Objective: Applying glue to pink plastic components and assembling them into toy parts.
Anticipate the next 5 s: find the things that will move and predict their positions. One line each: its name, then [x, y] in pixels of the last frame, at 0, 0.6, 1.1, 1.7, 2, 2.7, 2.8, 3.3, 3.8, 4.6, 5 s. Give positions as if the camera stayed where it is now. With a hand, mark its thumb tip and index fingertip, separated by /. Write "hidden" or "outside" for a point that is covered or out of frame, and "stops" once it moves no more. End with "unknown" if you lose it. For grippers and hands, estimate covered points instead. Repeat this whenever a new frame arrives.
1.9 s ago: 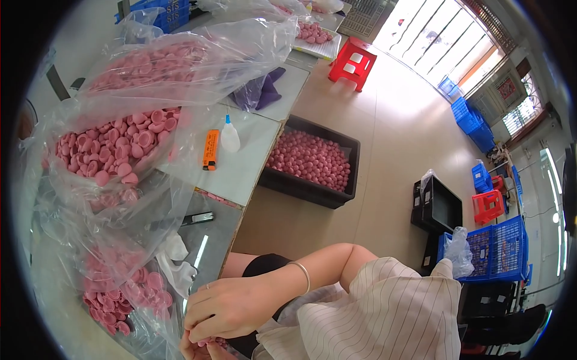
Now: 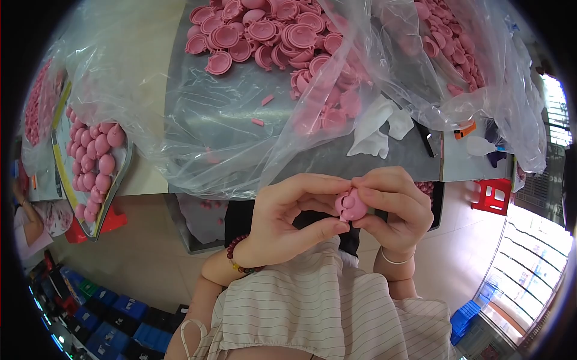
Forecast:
pink plastic toy ball: [351, 205] [354, 209] [330, 196] [329, 205] [334, 209] [310, 222] [332, 222] [290, 220] [288, 163] [255, 158] [256, 217]
white glue bottle with blue nozzle: [480, 146] [480, 146] [480, 146] [480, 146] [480, 146] [480, 146] [480, 146] [480, 146] [346, 131] [336, 147] [412, 158]
right hand: [350, 229]/[364, 191] [349, 229]/[360, 189] [345, 220]/[339, 192] [347, 233]/[333, 212] [347, 242]/[341, 208] [452, 192]/[448, 171] [483, 187]/[488, 183] [397, 149]/[404, 130] [341, 187]/[347, 176] [373, 183]/[361, 180] [349, 153]/[357, 132]

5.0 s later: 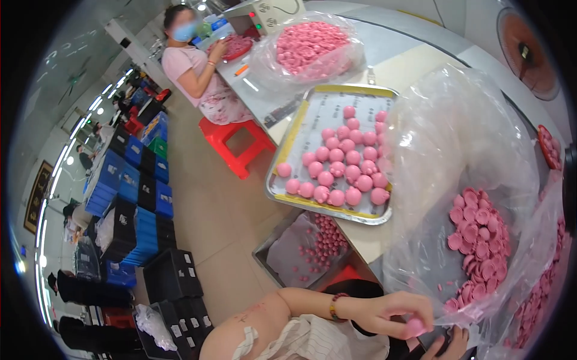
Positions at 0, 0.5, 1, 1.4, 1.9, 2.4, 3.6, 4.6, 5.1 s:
pink plastic toy ball: [415, 328] [355, 183] [349, 182] stops
white glue bottle with blue nozzle: [468, 352] hidden hidden hidden outside [478, 344] outside outside outside
left hand: [415, 333]/[427, 321] [355, 184]/[359, 172] [384, 204]/[382, 173] [412, 227]/[420, 222] [395, 247]/[390, 241] [392, 270]/[389, 271] [400, 311]/[389, 315] [408, 314]/[392, 317] [406, 308]/[395, 312]

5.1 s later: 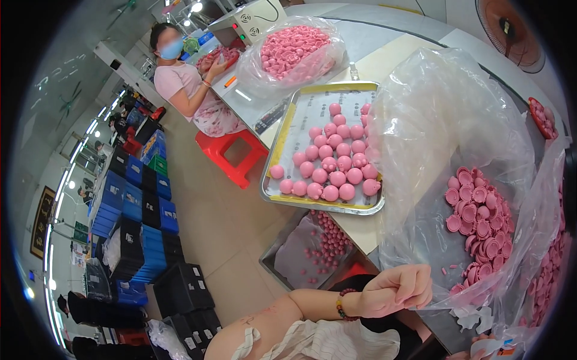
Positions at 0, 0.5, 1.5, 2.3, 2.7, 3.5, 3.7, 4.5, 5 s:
left hand: [406, 296]/[395, 302] [412, 300]/[403, 303] [400, 277]/[389, 284] [404, 302]/[392, 295] [401, 327]/[392, 327] [397, 334]/[388, 327] [404, 325]/[394, 325] [413, 307]/[391, 327] [406, 311]/[398, 321]
right hand: [487, 352]/[498, 332] [485, 352]/[499, 330] [483, 347]/[494, 331] [483, 345]/[488, 333] [484, 345]/[488, 332] [484, 344]/[491, 331] [484, 344]/[492, 330] [486, 342]/[490, 332] [487, 340]/[484, 333]

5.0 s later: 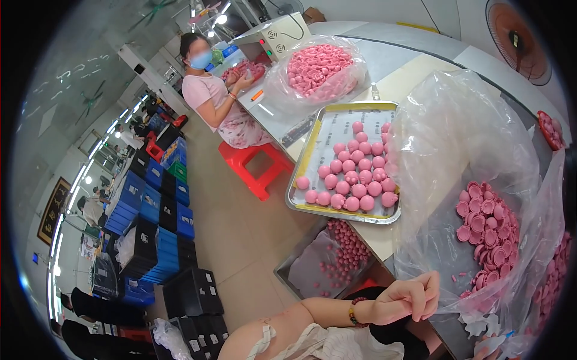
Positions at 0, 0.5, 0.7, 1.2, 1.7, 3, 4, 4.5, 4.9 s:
white glue bottle with blue nozzle: [490, 345] [491, 345] [490, 346] [490, 345] [489, 346] [483, 345] [485, 333] [484, 340] outside
pink plastic half shell: hidden hidden hidden hidden hidden hidden hidden [455, 316] [445, 326]
left hand: [419, 308]/[412, 318] [418, 312]/[411, 319] [416, 309]/[407, 319] [421, 311]/[403, 318] [450, 305]/[437, 320] [458, 280]/[459, 280] [472, 275]/[479, 255] [452, 331]/[469, 296] [433, 346]/[449, 312]
right hand: [494, 346]/[492, 340] [495, 344]/[496, 337] [494, 345]/[497, 337] [493, 344]/[496, 337] [491, 348]/[495, 339] [481, 347]/[486, 337] [478, 337]/[489, 331] [477, 345]/[488, 334] outside/[479, 355]

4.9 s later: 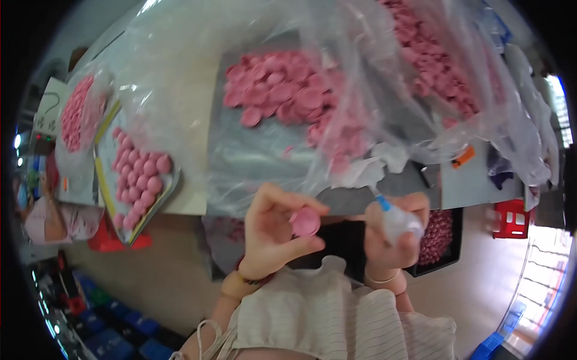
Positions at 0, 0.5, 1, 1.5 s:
white glue bottle with blue nozzle: [399, 223] [389, 246] [383, 246] [383, 247]
pink plastic half shell: [306, 221] [319, 222] [320, 224] [324, 228]
left hand: [321, 248]/[292, 205] [310, 244]/[306, 205] [314, 245]/[309, 204] [317, 248]/[317, 209]
right hand: [412, 235]/[398, 199] [411, 281]/[376, 225] [406, 273]/[370, 228] [402, 285]/[374, 223]

